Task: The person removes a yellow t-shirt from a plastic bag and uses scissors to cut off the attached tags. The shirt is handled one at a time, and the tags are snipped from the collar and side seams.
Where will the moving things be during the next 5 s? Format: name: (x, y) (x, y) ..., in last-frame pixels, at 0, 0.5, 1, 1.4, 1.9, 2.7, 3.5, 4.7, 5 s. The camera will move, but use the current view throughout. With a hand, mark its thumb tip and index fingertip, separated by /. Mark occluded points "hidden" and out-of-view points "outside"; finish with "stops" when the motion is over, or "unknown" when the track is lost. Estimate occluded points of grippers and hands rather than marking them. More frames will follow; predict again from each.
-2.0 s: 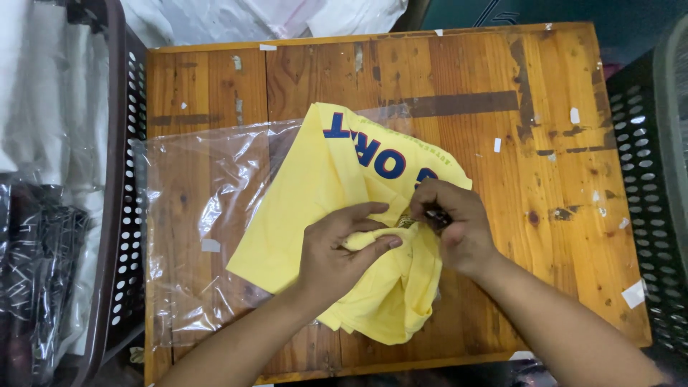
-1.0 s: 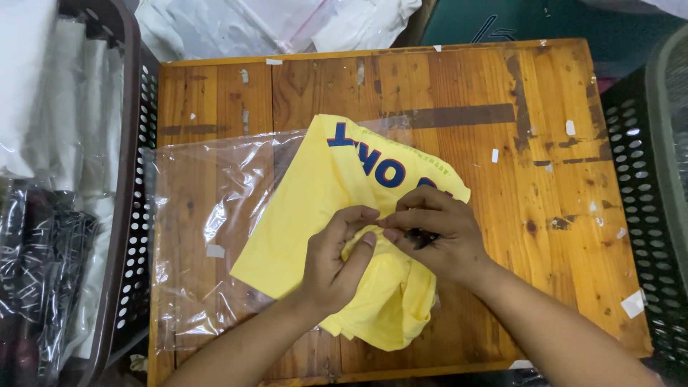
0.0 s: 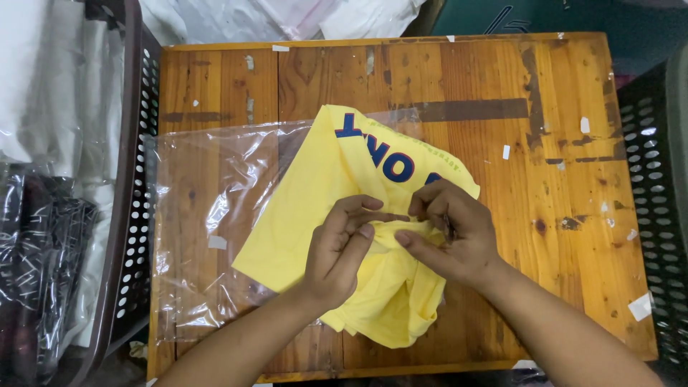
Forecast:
yellow t-shirt: (357, 219) (358, 218) (359, 219) (360, 219) (360, 219) (354, 218) (347, 213) (350, 207) (351, 205)
black thread snips: (449, 228) (466, 247) (453, 262) (458, 248) (453, 252) (450, 233) (446, 221) (512, 185) (509, 184)
left hand: (366, 227)/(380, 206) (374, 221)/(375, 216) (365, 220)/(365, 214) (376, 229)/(368, 218) (377, 232)/(373, 218) (294, 170)/(287, 147) (347, 237)/(363, 217) (372, 278)/(384, 264) (379, 246)/(366, 253)
right hand: (395, 234)/(437, 232) (405, 235)/(451, 254) (401, 247)/(442, 260) (403, 244)/(445, 245) (405, 235)/(443, 252) (392, 249)/(441, 242) (418, 219)/(441, 228) (452, 191)/(489, 203) (454, 190)/(494, 200)

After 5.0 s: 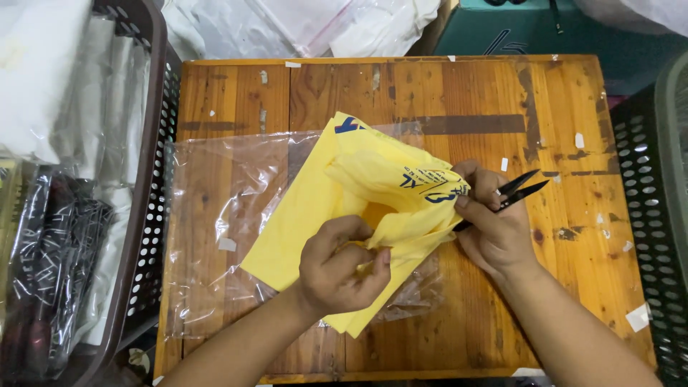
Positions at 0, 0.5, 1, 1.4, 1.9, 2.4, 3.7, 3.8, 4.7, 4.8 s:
yellow t-shirt: (358, 213) (357, 216) (363, 218) (365, 220) (381, 214) (414, 192) (409, 182) stops
black thread snips: (507, 196) (470, 240) (498, 193) (490, 182) (394, 260) (573, 147) (486, 224) (485, 232) (471, 246) (465, 242)
left hand: (384, 251)/(371, 258) (400, 256)/(369, 203) (347, 225)/(343, 191) (363, 210)/(342, 184) (268, 173)/(286, 159) (371, 225)/(363, 210) (383, 232)/(376, 215) (385, 232)/(383, 220) (396, 247)/(399, 252) (406, 259)/(398, 265)
right hand: (456, 200)/(493, 210) (411, 263)/(469, 258) (449, 173)/(486, 211) (449, 171)/(478, 203) (364, 279)/(396, 254) (536, 143)/(562, 163) (438, 218)/(474, 234) (437, 220)/(476, 242) (419, 230)/(464, 256) (418, 222)/(458, 249)

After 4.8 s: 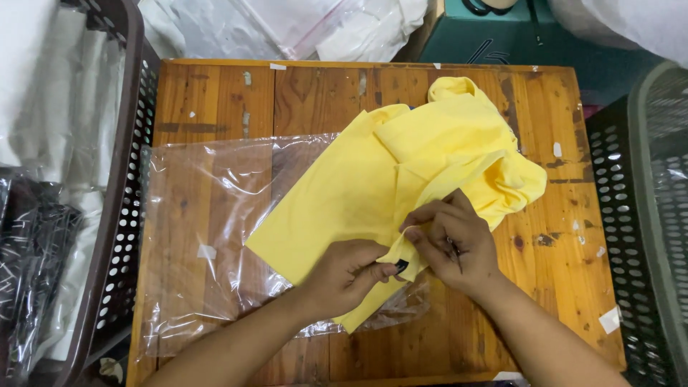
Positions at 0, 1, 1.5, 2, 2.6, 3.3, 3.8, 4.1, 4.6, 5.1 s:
yellow t-shirt: (400, 189) (403, 185) (402, 184) (399, 182) (402, 179) (408, 177) stops
black thread snips: (453, 248) (462, 274) (463, 265) (459, 256) (429, 249) (405, 255) stops
left hand: (394, 265)/(386, 270) (390, 271)/(389, 233) (399, 264)/(393, 236) (392, 256)/(389, 238) (392, 253)/(390, 243) (398, 261)/(396, 250) stops
right hand: (407, 228)/(446, 255) (400, 270)/(451, 273) (405, 249)/(449, 266) (393, 251)/(440, 268) (447, 227)/(426, 249) (413, 229)/(424, 260) stops

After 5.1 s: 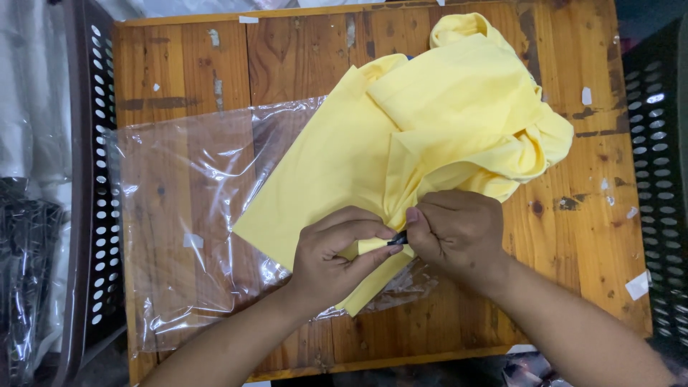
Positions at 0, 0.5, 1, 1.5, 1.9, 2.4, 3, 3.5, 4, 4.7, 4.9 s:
black thread snips: (403, 238) (404, 239) (400, 238) (402, 236) (401, 235) (405, 232) (400, 236) (398, 238) (447, 210) (432, 209) (420, 207)
left hand: (399, 243)/(397, 234) (400, 245)/(398, 234) (398, 243)/(395, 231) (396, 243)/(394, 229) (397, 243)/(394, 230) (394, 240)/(387, 229) (397, 241)/(390, 232) (396, 241)/(391, 235) (398, 241)/(392, 229) (414, 272)/(409, 265) (406, 267)/(403, 261)
right hand: (411, 208)/(432, 240) (413, 210)/(434, 241) (409, 212)/(429, 241) (409, 207)/(430, 241) (412, 207)/(430, 239) (416, 202)/(435, 237) (408, 206)/(432, 242) (408, 208)/(433, 242) (473, 231)/(425, 219) (403, 197)/(406, 192) (401, 206)/(395, 196)

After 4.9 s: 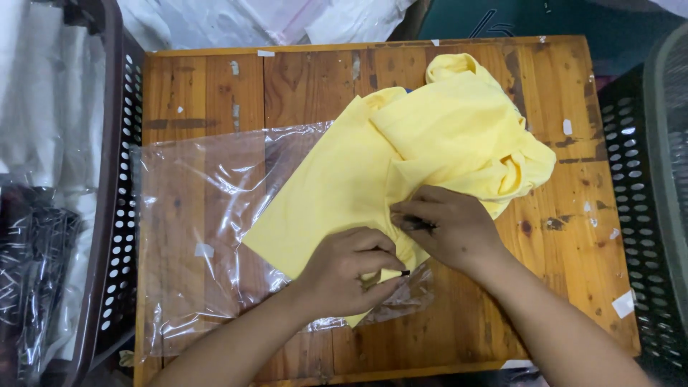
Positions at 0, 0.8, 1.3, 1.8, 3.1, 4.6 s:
black thread snips: (417, 223) (552, 189) (528, 215) (451, 279) (440, 299) (422, 265)
left hand: (404, 276)/(401, 270) (398, 266)/(404, 257) (392, 251)/(398, 244) (386, 250)/(388, 246) (382, 252)/(385, 248) (386, 244)/(387, 236)
right hand: (399, 222)/(394, 212) (512, 166)/(499, 175) (471, 191)/(480, 195) (407, 248)/(394, 252) (391, 262)/(385, 256) (398, 236)/(393, 230)

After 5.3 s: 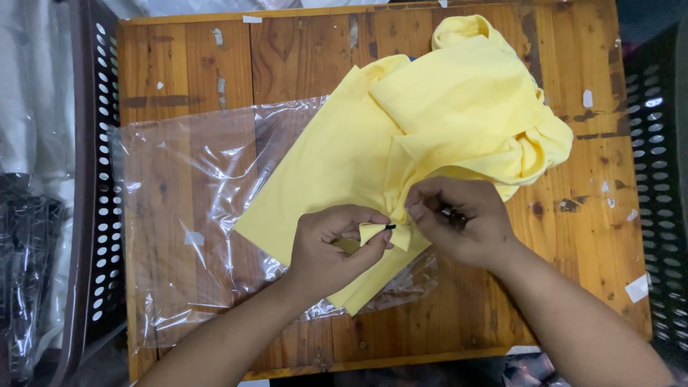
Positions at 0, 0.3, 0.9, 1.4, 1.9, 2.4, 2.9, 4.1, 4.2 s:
black thread snips: (453, 215) (440, 230) (458, 213) (444, 232) (427, 254) (437, 239) (441, 257) (412, 294) (411, 294)
left hand: (386, 234)/(387, 223) (386, 235)/(388, 224) (390, 239)/(392, 228) (374, 220)/(391, 218) (371, 213)/(378, 244) (373, 212)/(374, 227) (378, 220)/(385, 212) (367, 219)/(366, 214) (366, 218)/(365, 216)
right hand: (412, 209)/(409, 207) (394, 224)/(395, 215) (433, 196)/(425, 191) outside/(644, 148) (379, 245)/(393, 218) (397, 220)/(391, 220) (395, 226)/(395, 222) (391, 249)/(381, 245) (389, 249)/(379, 245)

